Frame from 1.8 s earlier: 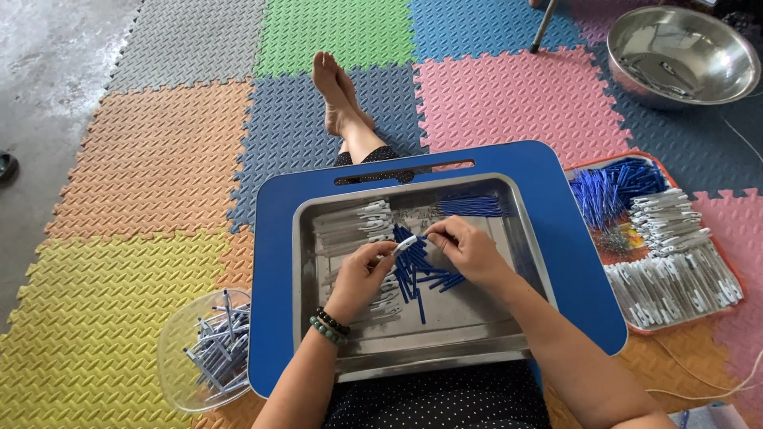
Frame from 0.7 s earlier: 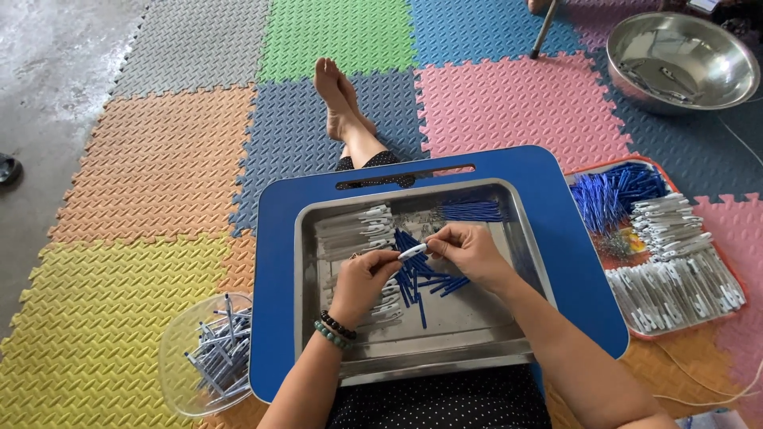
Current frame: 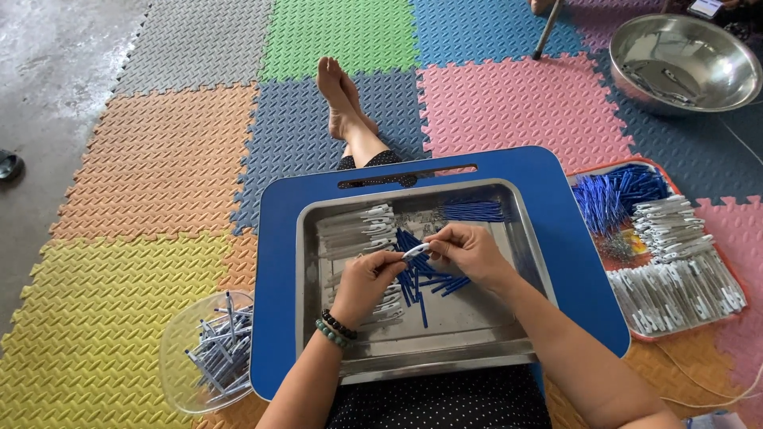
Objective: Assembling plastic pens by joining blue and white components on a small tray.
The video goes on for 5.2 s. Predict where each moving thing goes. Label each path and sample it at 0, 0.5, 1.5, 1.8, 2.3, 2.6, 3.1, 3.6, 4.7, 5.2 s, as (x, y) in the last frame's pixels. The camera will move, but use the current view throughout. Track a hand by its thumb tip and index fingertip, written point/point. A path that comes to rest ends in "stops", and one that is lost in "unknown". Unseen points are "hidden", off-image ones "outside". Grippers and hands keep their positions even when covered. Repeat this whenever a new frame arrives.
white and clear pen barrel: (412, 253) (228, 263) hidden hidden hidden hidden hidden hidden hidden hidden
white and clear pen barrel: hidden hidden (374, 278) (404, 250) (372, 235) (375, 239) (389, 244) (431, 254) (400, 250) (413, 260)
left hand: (402, 263)/(405, 254) (225, 278)/(220, 275) (375, 295)/(372, 293) (399, 255)/(405, 246) (359, 232)/(356, 223) (344, 230)/(340, 227) (361, 237)/(357, 237) (418, 290)/(425, 264) (394, 260)/(401, 250) (403, 273)/(411, 262)
right hand: (432, 245)/(427, 244) (398, 250)/(395, 254) (446, 242)/(438, 237) (434, 241)/(430, 235) (432, 241)/(432, 239) (426, 250)/(426, 247) (423, 251)/(425, 246) (442, 236)/(444, 228) (451, 236)/(441, 233) (442, 238)/(429, 239)

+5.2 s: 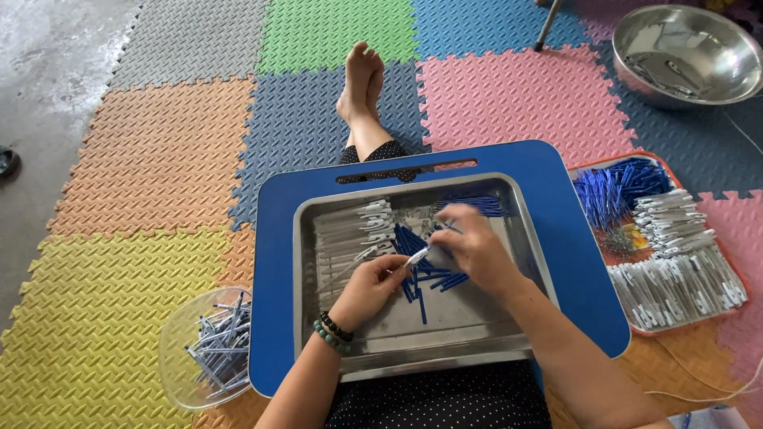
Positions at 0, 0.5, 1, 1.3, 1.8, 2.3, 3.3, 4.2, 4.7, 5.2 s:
white and clear pen barrel: (411, 261) (377, 246) (389, 239) (399, 248) (408, 255) (410, 255) (411, 253) (413, 254) (304, 235) hidden
blue plastic pen tube: hidden (437, 243) (436, 223) (429, 231) (431, 245) (430, 248) hidden hidden hidden hidden
left hand: (402, 274)/(410, 263) (370, 243)/(375, 231) (384, 247)/(389, 238) (394, 259)/(398, 247) (397, 262)/(404, 251) (397, 263)/(403, 257) (394, 263)/(397, 255) (399, 262)/(402, 252) (290, 256)/(296, 243) (282, 267)/(282, 256)
right hand: (440, 239)/(427, 240) (442, 250)/(445, 243) (446, 227)/(443, 225) (440, 231)/(432, 225) (434, 240)/(432, 237) (434, 243)/(433, 247) (442, 243)/(439, 247) (437, 240)/(439, 255) (445, 235)/(444, 232) (426, 229)/(433, 230)

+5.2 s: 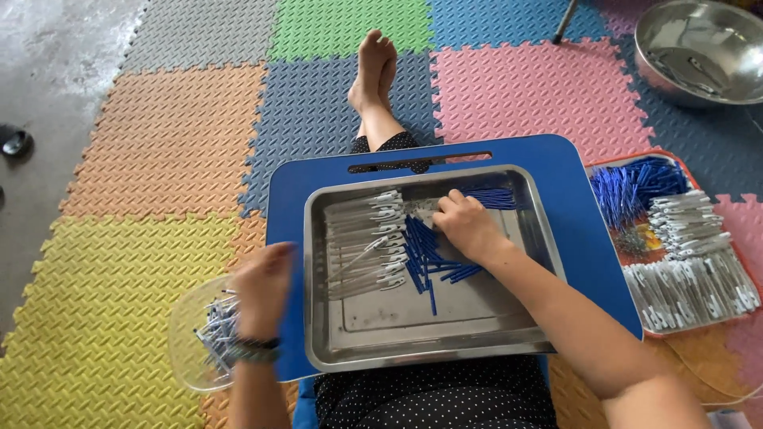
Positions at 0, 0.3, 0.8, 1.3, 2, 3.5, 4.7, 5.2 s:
white and clear pen barrel: (364, 253) (365, 247) (396, 234) (407, 237) stops
left hand: (290, 256)/(290, 245) (356, 264)/(354, 251) (390, 251)/(391, 237) (398, 251)/(403, 241) stops
right hand: (434, 220)/(441, 221) (439, 221)/(440, 219) (438, 232)/(439, 225) (442, 208)/(440, 208) (432, 227)/(429, 224) (469, 225)/(457, 222) (452, 216)/(452, 204) (448, 216)/(447, 211)

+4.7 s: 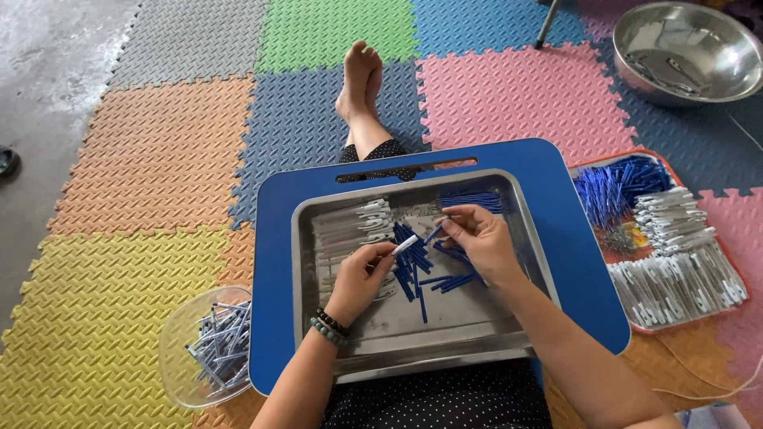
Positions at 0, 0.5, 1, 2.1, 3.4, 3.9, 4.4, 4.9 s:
white and clear pen barrel: (401, 248) (403, 248) (403, 249) (409, 253) (413, 253) (220, 263) hidden hidden
left hand: (391, 257)/(395, 245) (392, 257)/(397, 247) (390, 257)/(395, 247) (397, 262)/(402, 252) (400, 261)/(405, 252) (216, 283)/(213, 272) (355, 265)/(359, 258) (387, 255)/(393, 246)
right hand: (444, 223)/(444, 211) (441, 223)/(439, 219) (442, 230)/(438, 232) (427, 236)/(432, 253) (429, 227)/(440, 262) (433, 249)/(432, 243) (433, 235)/(434, 233) (444, 222)/(440, 221)

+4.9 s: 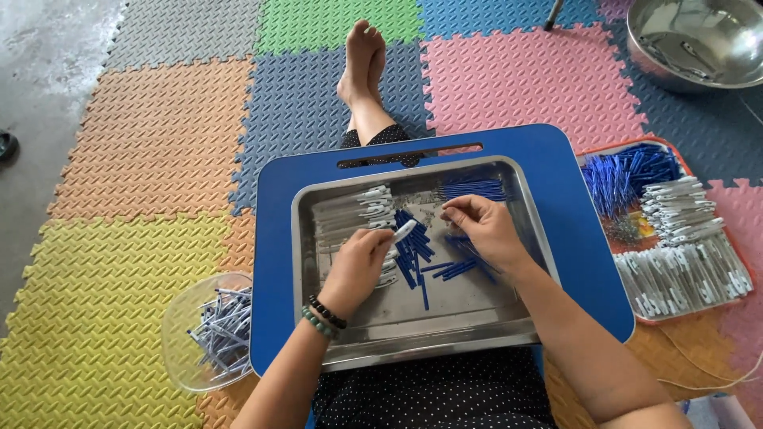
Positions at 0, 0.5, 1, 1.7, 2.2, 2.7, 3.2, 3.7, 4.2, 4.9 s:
white and clear pen barrel: (399, 235) (409, 240) (389, 223) (394, 234) (394, 236) (408, 247) (383, 231) (394, 236) stops
thin blue ink refill: hidden hidden hidden (458, 208) (445, 222) (438, 224) hidden hidden hidden hidden
left hand: (386, 244)/(392, 235) (396, 250)/(405, 239) (377, 236)/(390, 221) (384, 246)/(392, 233) (382, 250)/(390, 236) (396, 261)/(403, 249) (382, 247)/(388, 233) stops
right hand: (445, 211)/(441, 209) (437, 217)/(433, 217) (483, 237)/(486, 230) (474, 218)/(467, 209) (450, 228)/(442, 225) (451, 223)/(438, 216) (447, 233)/(443, 228) (454, 230)/(451, 228) (435, 232)/(426, 204) (435, 233)/(425, 226)

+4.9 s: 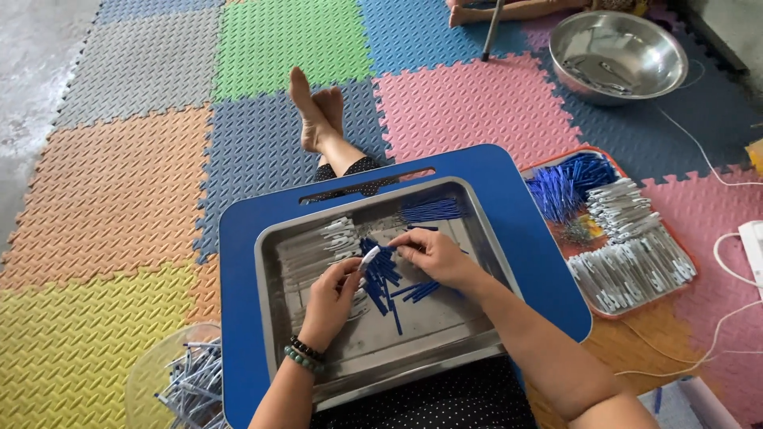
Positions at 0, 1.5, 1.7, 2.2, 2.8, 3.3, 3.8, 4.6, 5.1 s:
white and clear pen barrel: hidden hidden hidden hidden hidden (350, 293) (363, 264) (372, 265) (373, 270)
left hand: (357, 274)/(361, 259) (362, 278)/(367, 266) (365, 279)/(366, 267) (361, 276)/(368, 260) (172, 359)/(145, 350) (342, 307)/(344, 286) (357, 281)/(364, 255) (362, 280)/(373, 257) (365, 281)/(376, 258)
right hand: (402, 253)/(392, 248) (397, 246)/(394, 251) (397, 245)/(395, 253) (395, 240)/(390, 241) (404, 256)/(404, 252) (416, 244)/(410, 238) (408, 247)/(396, 230) (390, 259)/(385, 253) (390, 256)/(387, 254)

